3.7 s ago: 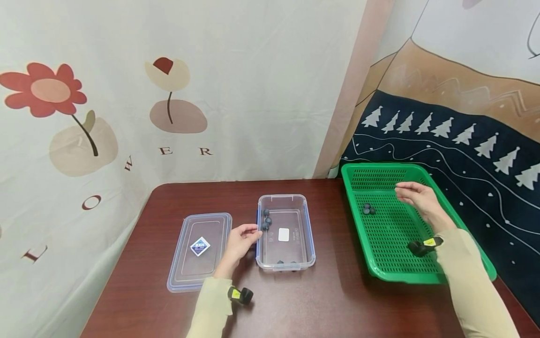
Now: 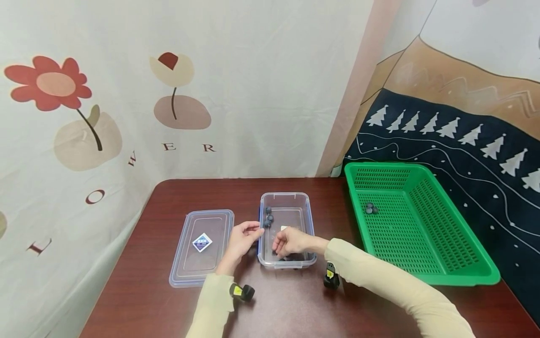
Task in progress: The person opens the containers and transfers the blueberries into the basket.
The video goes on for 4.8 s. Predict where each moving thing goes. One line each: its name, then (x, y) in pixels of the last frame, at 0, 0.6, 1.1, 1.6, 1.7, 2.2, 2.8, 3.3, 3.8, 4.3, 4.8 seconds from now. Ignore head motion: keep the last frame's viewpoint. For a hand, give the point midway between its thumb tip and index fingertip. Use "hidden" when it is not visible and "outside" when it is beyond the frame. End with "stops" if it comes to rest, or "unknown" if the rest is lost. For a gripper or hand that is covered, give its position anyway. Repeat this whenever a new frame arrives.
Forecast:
dark blueberry: hidden hidden (279, 258) (278, 252) (280, 249) (292, 225) (319, 204) (358, 191) (395, 190) (380, 222) (380, 222)
right hand: (270, 256) (274, 262) (273, 261) (273, 253) (273, 249) (285, 225) (312, 204) (353, 191) (392, 190) (405, 190) (393, 184)

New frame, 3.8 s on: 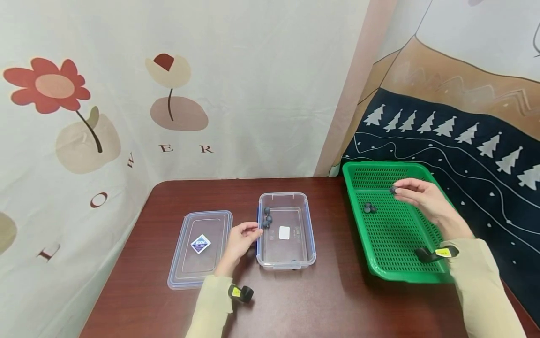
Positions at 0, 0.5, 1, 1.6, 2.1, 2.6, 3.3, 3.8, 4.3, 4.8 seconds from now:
dark blueberry: (393, 190) (378, 221) stops
right hand: (390, 190) (402, 189) (391, 184) (357, 182) (327, 190) (299, 208) (279, 241) (277, 250) (279, 258) (285, 259)

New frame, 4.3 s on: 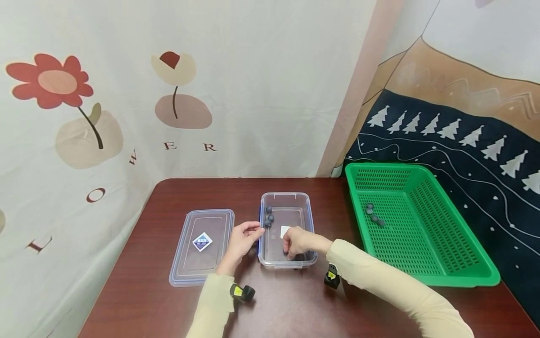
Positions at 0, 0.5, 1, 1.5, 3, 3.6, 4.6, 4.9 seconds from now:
dark blueberry: (292, 260) (289, 259) (286, 258) (281, 255) (348, 201) (381, 191) (375, 208) (375, 208)
right hand: (281, 257) (287, 259) (282, 259) (277, 257) (342, 200) (376, 189) (365, 180) (350, 176)

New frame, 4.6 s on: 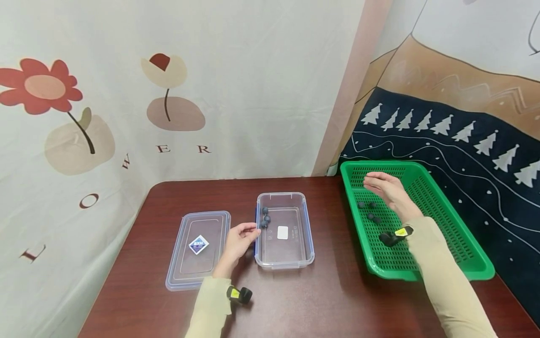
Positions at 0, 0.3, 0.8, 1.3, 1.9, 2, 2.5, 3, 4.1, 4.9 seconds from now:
dark blueberry: (267, 219) (267, 219) (267, 219) (267, 219) (267, 219) (267, 219) (267, 219) (267, 219) (265, 220) (279, 196)
right hand: (360, 178) (345, 174) (316, 176) (285, 188) (263, 202) (261, 203) (259, 211) (259, 217) (256, 220) (272, 197)

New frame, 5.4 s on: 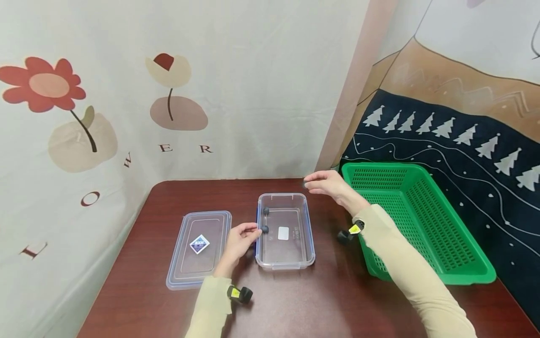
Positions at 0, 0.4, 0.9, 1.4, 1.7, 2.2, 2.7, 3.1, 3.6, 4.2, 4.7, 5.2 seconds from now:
dark blueberry: (305, 184) (332, 178) (369, 180) (388, 188) (390, 198) (394, 215) stops
right hand: (298, 183) (325, 178) (364, 181) (383, 186) (387, 189) (370, 182) (341, 175) (317, 176) (287, 188) (261, 212) (255, 219) (256, 224)

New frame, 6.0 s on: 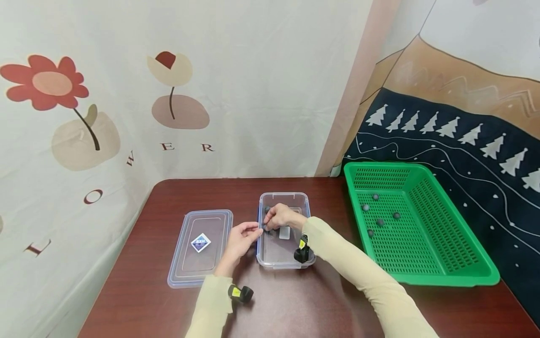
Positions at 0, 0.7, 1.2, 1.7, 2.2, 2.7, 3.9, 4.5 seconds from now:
dark blueberry: (267, 228) (266, 222) (272, 206) (290, 192) (333, 177) (368, 184) hidden hidden
right hand: (258, 228) (258, 224) (265, 207) (283, 192) (326, 178) (363, 184) (379, 193) (353, 178)

